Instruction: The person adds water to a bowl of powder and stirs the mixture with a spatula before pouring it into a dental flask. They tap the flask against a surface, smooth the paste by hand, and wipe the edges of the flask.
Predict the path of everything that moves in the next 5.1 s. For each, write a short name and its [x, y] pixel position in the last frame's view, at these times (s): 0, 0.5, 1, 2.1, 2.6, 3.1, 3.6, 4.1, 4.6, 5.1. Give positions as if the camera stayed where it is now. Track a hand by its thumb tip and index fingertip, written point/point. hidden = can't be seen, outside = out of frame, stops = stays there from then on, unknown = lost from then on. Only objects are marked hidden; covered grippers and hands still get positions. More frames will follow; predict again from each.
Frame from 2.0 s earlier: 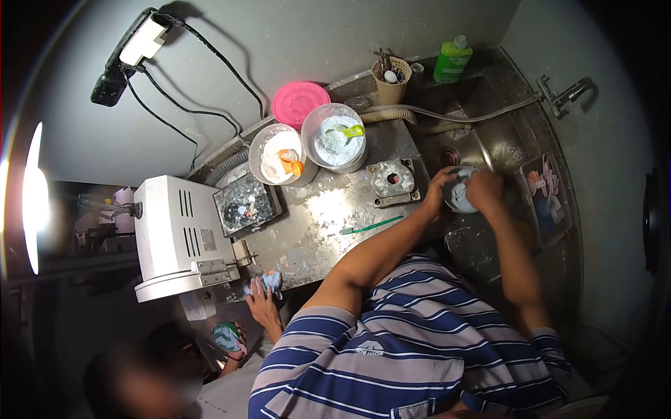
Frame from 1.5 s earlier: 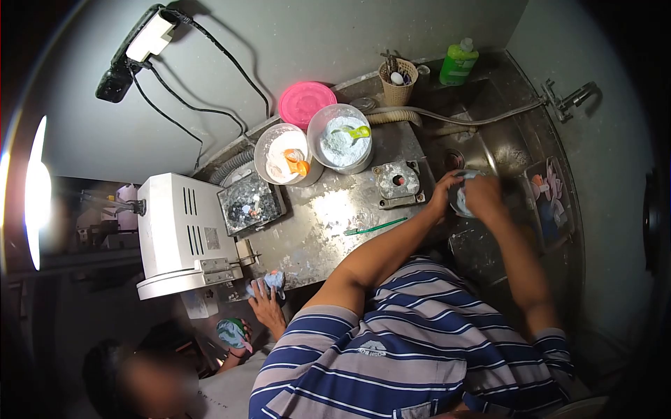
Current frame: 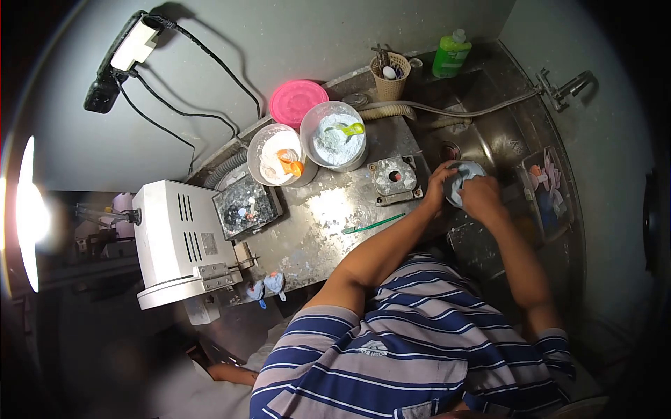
gray-green rubber mixing bowl: [464, 184] [463, 184] [467, 183] [464, 184] [465, 185] [453, 194] [363, 214] [309, 237] [314, 240] [307, 239]
metal spatula with dark handle: hidden hidden hidden hidden hidden hidden [367, 203] [327, 242] hidden hidden
left hand: [452, 171]/[458, 161] [451, 171]/[457, 162] [454, 171]/[459, 162] [452, 173]/[458, 164] [454, 173]/[460, 164] [435, 177]/[443, 169] [337, 214]/[356, 209] [295, 241]/[300, 219] [292, 227]/[303, 220] [287, 226]/[300, 218]
right hand: [461, 186]/[472, 189] [461, 187]/[472, 189] [466, 185]/[473, 187] [466, 177]/[474, 180] [466, 183]/[475, 184] [453, 180]/[468, 182] [367, 207]/[376, 199] [321, 246]/[336, 237] [311, 254]/[316, 239] [312, 252]/[314, 238]

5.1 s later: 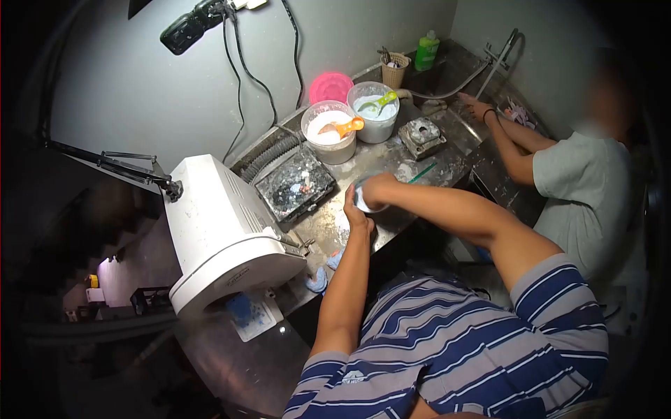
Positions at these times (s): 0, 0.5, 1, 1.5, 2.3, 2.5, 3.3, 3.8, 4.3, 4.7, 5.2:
gray-green rubber mixing bowl: [370, 195] [364, 193] [372, 197] [363, 185] [376, 179] [380, 181] [369, 184] [357, 180] [362, 163] [364, 177] [363, 179]
metal spatula with dark handle: hidden hidden hidden [373, 185] [398, 191] [406, 189] [501, 186] stops
pink plastic spatula: hidden hidden hidden hidden hidden hidden [573, 176] [565, 182] [539, 92] [499, 60] [476, 96]
left hand: [349, 185]/[358, 178] [346, 186]/[358, 179] [345, 187]/[359, 180] [338, 180]/[354, 174] [348, 174]/[361, 167] [351, 177]/[363, 169] [350, 175]/[357, 172] [341, 171]/[343, 171] [346, 155]/[347, 157] [349, 176]/[349, 169] [346, 180]/[344, 171]
right hand: [382, 198]/[377, 190] [378, 197]/[375, 191] [377, 200]/[377, 195] [379, 197]/[387, 190] [408, 196]/[419, 193] [413, 188]/[418, 204] [524, 175]/[526, 181] [572, 180]/[573, 177] [545, 102]/[545, 100] [502, 66]/[504, 66] [472, 107]/[470, 103]

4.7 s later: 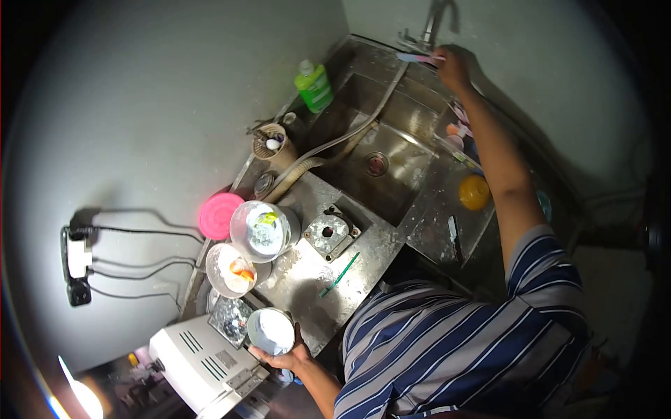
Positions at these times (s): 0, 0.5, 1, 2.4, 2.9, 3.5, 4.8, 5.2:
gray-green rubber mixing bowl: [270, 331] [271, 331] [273, 335] [280, 335] [282, 334] [281, 328] [286, 332] [292, 317]
pink plastic spatula: [421, 59] [395, 140] [401, 149] [403, 163] [404, 161] [408, 157] [444, 74] [406, 184]
left hand: [254, 348]/[258, 323] [254, 350]/[255, 325] [256, 354]/[259, 328] [263, 354]/[265, 329] [264, 352]/[267, 329] [264, 347]/[268, 322] [269, 349]/[271, 324] [272, 338]/[275, 313]
right hand: [431, 60]/[433, 57] [396, 147]/[394, 138] [394, 144]/[392, 146] [390, 150]/[394, 155] [385, 144]/[391, 151] [390, 139]/[396, 147] [421, 63]/[418, 63] [393, 166]/[392, 171]

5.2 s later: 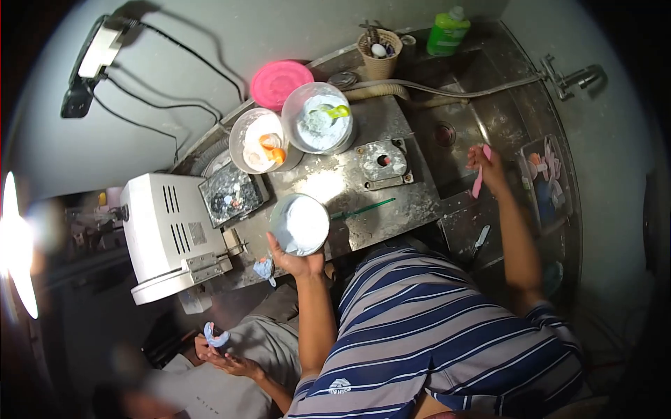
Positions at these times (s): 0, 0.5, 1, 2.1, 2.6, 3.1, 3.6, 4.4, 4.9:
gray-green rubber mixing bowl: [299, 224] [306, 214] [327, 215] [377, 266] [477, 174] [471, 127] [462, 126] stops
pink plastic spatula: [481, 171] [465, 201] [340, 204] [378, 267] hidden hidden hidden hidden hidden
left hand: [266, 235]/[283, 210] [271, 219]/[288, 197] [292, 217]/[309, 200] [345, 259]/[365, 245] [454, 144]/[476, 153] [455, 108]/[470, 114] [446, 112]/[457, 116] [442, 109]/[454, 114] [447, 109]/[457, 113]
right hand: [476, 148]/[470, 151] [466, 198]/[458, 184] [350, 204]/[342, 196] [386, 278]/[387, 263] [478, 178]/[478, 168] [475, 139]/[474, 134] [469, 135]/[468, 132] stops

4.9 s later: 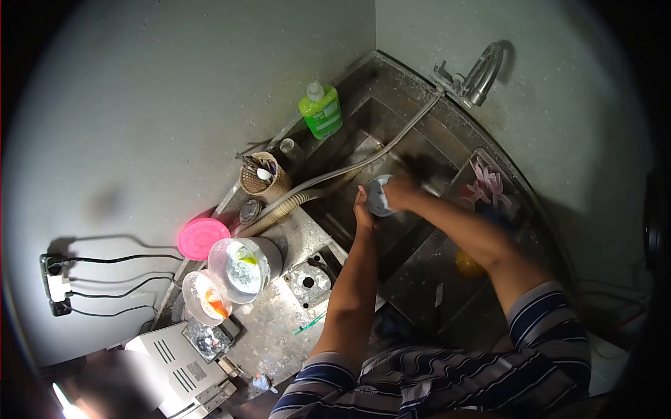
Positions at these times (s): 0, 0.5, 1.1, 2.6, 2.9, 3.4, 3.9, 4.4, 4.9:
gray-green rubber mixing bowl: [382, 196] [380, 190] [383, 200] [387, 206] [383, 207] [389, 211] [374, 201] [376, 216] [339, 360]
pink plastic spatula: hidden hidden hidden hidden hidden hidden [407, 221] [438, 267] hidden
left hand: [359, 186]/[372, 181] [353, 187]/[369, 181] [353, 186]/[370, 180] [356, 198]/[377, 191] [356, 199]/[373, 193] [361, 204]/[375, 196] [344, 198]/[360, 192] [340, 217]/[365, 203] [297, 374]/[316, 342]
right hand: [387, 200]/[387, 194] [382, 198]/[386, 191] [380, 208]/[379, 201] [390, 220]/[391, 213] [390, 213]/[392, 209] [394, 220]/[397, 215] [419, 234]/[416, 222] [445, 268]/[441, 275] [331, 297]/[303, 265]

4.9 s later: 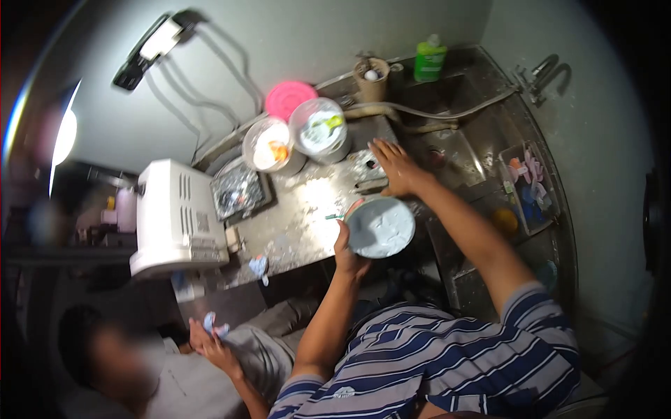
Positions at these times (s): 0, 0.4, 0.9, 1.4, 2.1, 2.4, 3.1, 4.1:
gray-green rubber mixing bowl: [380, 226] [320, 365] [345, 349] [371, 305] [384, 299] [384, 299] [387, 302] [392, 301]
square metal dental flask: [372, 170] [383, 192] [372, 296] stops
left hand: [335, 219]/[364, 203] [295, 366]/[307, 346] [328, 350]/[338, 342] [357, 301]/[370, 298] [379, 301]/[379, 294] [379, 302]/[379, 295] [387, 304]/[383, 295] [374, 296]/[370, 282]
right hand: [384, 188]/[377, 145] [386, 220]/[391, 171] [374, 308]/[374, 286] [376, 315]/[378, 295] [384, 298]/[387, 295] [384, 300]/[386, 297] [393, 308]/[397, 295] [380, 294]/[373, 281]

